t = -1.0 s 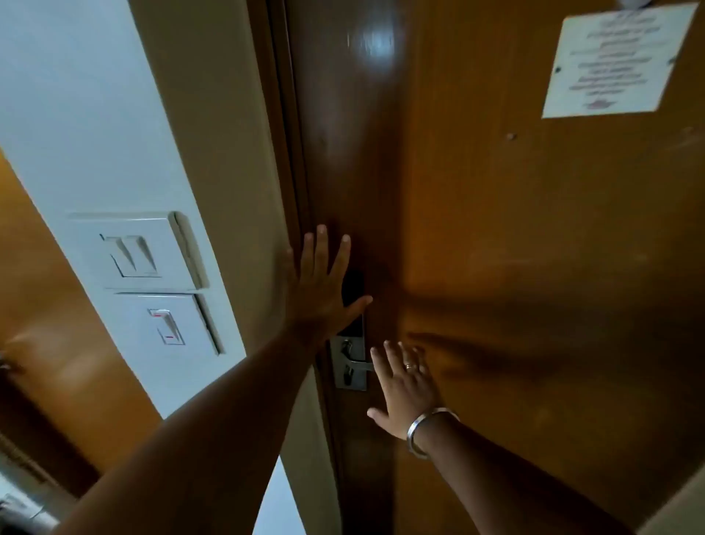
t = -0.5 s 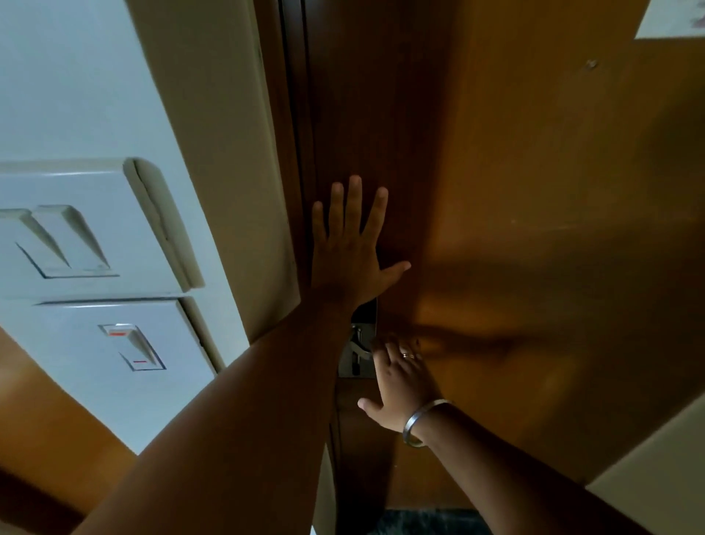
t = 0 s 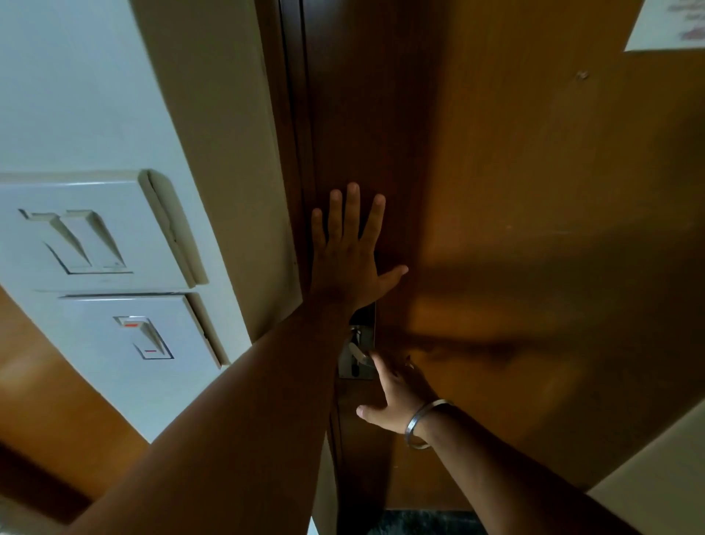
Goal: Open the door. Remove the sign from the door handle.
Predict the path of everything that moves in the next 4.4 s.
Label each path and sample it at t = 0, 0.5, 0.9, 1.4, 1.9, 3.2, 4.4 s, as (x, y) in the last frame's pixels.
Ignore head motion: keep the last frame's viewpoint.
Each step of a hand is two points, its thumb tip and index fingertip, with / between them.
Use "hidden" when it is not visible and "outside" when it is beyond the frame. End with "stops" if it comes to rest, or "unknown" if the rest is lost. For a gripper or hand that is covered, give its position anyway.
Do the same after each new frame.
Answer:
brown wooden door: (507, 237) (508, 234) (533, 262) (618, 290) outside outside outside
silver lever door handle: (363, 356) (372, 386) (383, 456) outside hidden hidden hidden
left hand: (404, 265)/(370, 196) (399, 284)/(372, 216) (412, 344)/(413, 268) outside/(427, 502) outside outside unknown
right hand: (358, 408)/(369, 350) (383, 432)/(378, 378) (392, 506)/(395, 444) outside unknown

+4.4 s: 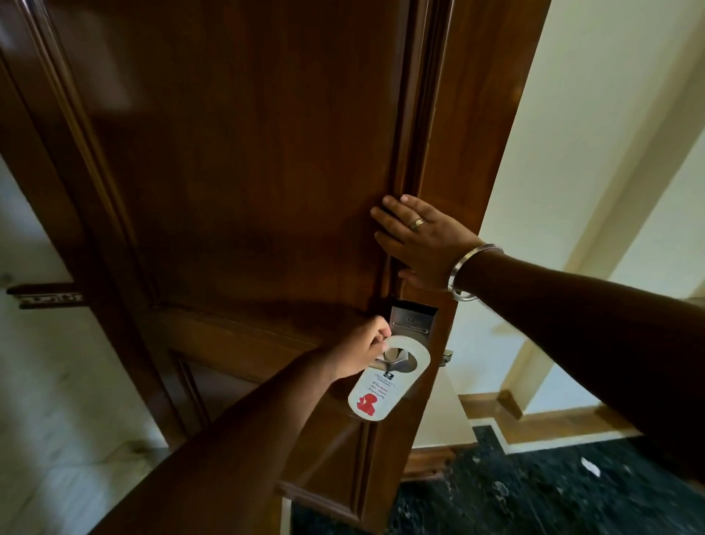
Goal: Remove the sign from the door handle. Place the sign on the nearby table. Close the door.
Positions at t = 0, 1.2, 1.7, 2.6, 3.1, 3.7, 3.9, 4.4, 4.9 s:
brown wooden door: (286, 232) (287, 249) (287, 249) (287, 249) (287, 249) (183, 244) (165, 265) (105, 317) outside
white do-not-disturb sign: (388, 378) (404, 385) (512, 364) (452, 362) (452, 362) (452, 362) (452, 362) (452, 362) hidden
left hand: (386, 343)/(389, 335) (381, 340)/(386, 336) (497, 379)/(492, 379) (422, 416)/(411, 400) (429, 344)/(423, 334) (415, 270)/(388, 238) (412, 275)/(384, 243) (374, 333)/(345, 283) (179, 488)/(104, 440)
right hand: (401, 269)/(379, 225) (423, 352)/(419, 332) (522, 322)/(527, 325) (458, 398)/(457, 394) (469, 356)/(459, 346) (379, 287)/(361, 295) (373, 297)/(355, 301) (338, 371)/(318, 361) (197, 527)/(174, 482)

